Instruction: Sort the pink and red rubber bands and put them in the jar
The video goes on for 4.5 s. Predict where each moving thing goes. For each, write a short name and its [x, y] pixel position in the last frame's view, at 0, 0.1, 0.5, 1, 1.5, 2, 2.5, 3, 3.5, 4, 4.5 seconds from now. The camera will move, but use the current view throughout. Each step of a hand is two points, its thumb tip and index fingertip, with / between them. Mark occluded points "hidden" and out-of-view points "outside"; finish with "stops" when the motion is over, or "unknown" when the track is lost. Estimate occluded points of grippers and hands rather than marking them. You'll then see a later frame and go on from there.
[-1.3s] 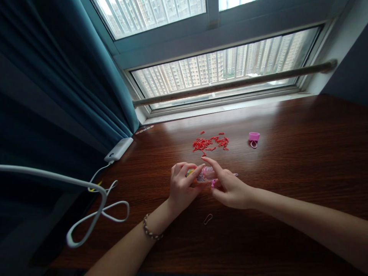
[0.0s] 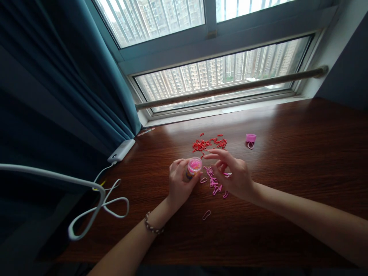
clear plastic jar: [193, 168] [195, 166] [243, 152] [256, 152] [258, 152] [255, 153] [247, 168] [246, 178] stops
pink rubber bands: [214, 182] [214, 182] [214, 182] [226, 181] [224, 182] [228, 180] [217, 171] [225, 171] [225, 170] [228, 170] [230, 172]
left hand: [199, 173]/[193, 161] [200, 170]/[194, 157] [215, 213]/[212, 158] [226, 191]/[226, 169] [219, 201]/[216, 170] [230, 184]/[227, 179] [220, 172]/[220, 173] [226, 170]/[220, 169] [225, 170]/[224, 167] [226, 171]/[225, 164] [224, 169]/[220, 154]
right hand: [212, 170]/[208, 153] [210, 173]/[210, 149] [237, 166]/[237, 149] [254, 162]/[257, 146] [255, 164]/[257, 148] [254, 165]/[256, 149] [254, 178]/[243, 162] [254, 187]/[238, 171] stops

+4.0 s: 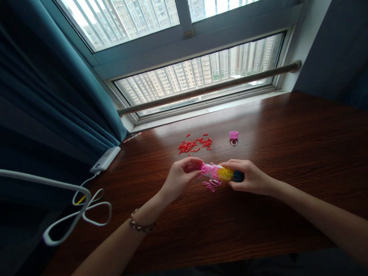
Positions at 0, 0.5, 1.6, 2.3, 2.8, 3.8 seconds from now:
clear plastic jar: [224, 174] [225, 175] [224, 176] [226, 174] [219, 171] [182, 173]
pink rubber bands: [207, 170] [210, 172] [212, 173] [218, 173] [216, 168] [185, 169]
left hand: [205, 172]/[205, 165] [204, 170]/[200, 155] [204, 174]/[205, 165] [211, 172]/[212, 147] [208, 178]/[199, 149] [184, 180]/[180, 170]
right hand: [231, 183]/[218, 170] [231, 184]/[218, 169] [231, 185]/[219, 170] [229, 186]/[218, 168] [225, 186]/[216, 166] [214, 175]/[207, 166]

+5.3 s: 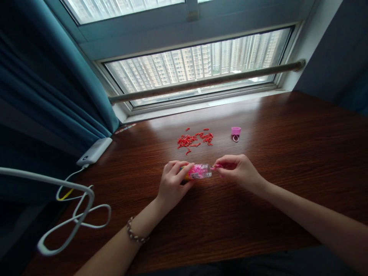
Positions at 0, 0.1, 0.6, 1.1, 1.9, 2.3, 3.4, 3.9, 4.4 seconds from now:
clear plastic jar: [197, 172] [199, 173] [198, 172] [200, 175] [198, 176] [200, 183] [210, 171] [256, 123] [254, 127]
pink rubber bands: [197, 171] [200, 173] [202, 171] [204, 173] [201, 174] [200, 183] [210, 168] [258, 119] [255, 123]
left hand: [193, 177]/[194, 166] [196, 178]/[197, 167] [197, 178]/[197, 166] [200, 181]/[198, 168] [200, 182]/[196, 169] [203, 188]/[203, 175] [209, 201]/[201, 168] [198, 190]/[202, 188] [192, 183]/[180, 197]
right hand: [216, 170]/[214, 169] [215, 173]/[213, 171] [218, 172]/[213, 171] [226, 175]/[218, 166] [224, 185]/[214, 172] [216, 191]/[204, 166] [215, 183]/[212, 167] [251, 129]/[260, 119] [250, 134]/[257, 123]

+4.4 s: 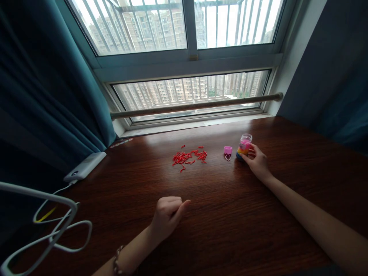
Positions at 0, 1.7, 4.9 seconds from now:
right hand: [240, 154]/[246, 144] [178, 152]/[179, 145] [199, 195]/[193, 190]

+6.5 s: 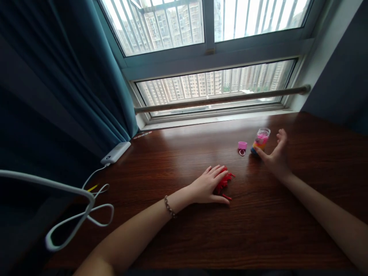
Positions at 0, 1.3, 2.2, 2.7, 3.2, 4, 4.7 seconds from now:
clear plastic jar: [260, 143] [241, 164] [236, 171] [233, 183] stops
pink rubber bands: [262, 139] [241, 160] [232, 169] [228, 181] stops
red rubber bands: [225, 181] [218, 183] [209, 162] [216, 178] [217, 171] [219, 176] [220, 176]
left hand: [227, 207]/[229, 174] [213, 190]/[215, 174] [210, 167]/[213, 168] [214, 178]/[215, 178] [215, 172]/[217, 168] [216, 177]/[216, 170] [213, 175]/[216, 174]
right hand: [256, 147]/[281, 130] [240, 175]/[241, 160] [241, 181]/[230, 164] [241, 191]/[225, 174] [239, 187]/[227, 171] stops

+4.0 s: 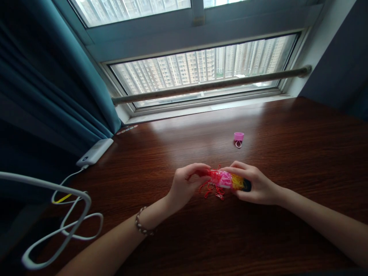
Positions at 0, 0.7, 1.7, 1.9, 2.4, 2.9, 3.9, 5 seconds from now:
clear plastic jar: [231, 181] [230, 180] [231, 180] [230, 176] [179, 156] [189, 173] [194, 176] [196, 177]
pink rubber bands: [225, 180] [226, 178] [229, 179] [229, 174] [177, 151] [186, 174] [190, 176] [193, 178]
red rubber bands: [214, 177] [214, 178] [219, 177] [220, 173] [212, 183] [209, 186] [214, 188] [208, 176]
left hand: [210, 179]/[210, 170] [206, 177]/[211, 175] [207, 183]/[209, 162] [212, 186]/[206, 159] [179, 157]/[180, 149] [191, 179]/[189, 166] [194, 183]/[194, 167] [197, 184]/[197, 169]
right hand: [236, 190]/[221, 173] [235, 189]/[222, 172] [234, 190]/[222, 171] [231, 189]/[224, 168] [206, 200]/[204, 164] [211, 181]/[208, 184] [218, 191]/[216, 193] [213, 171]/[210, 174]

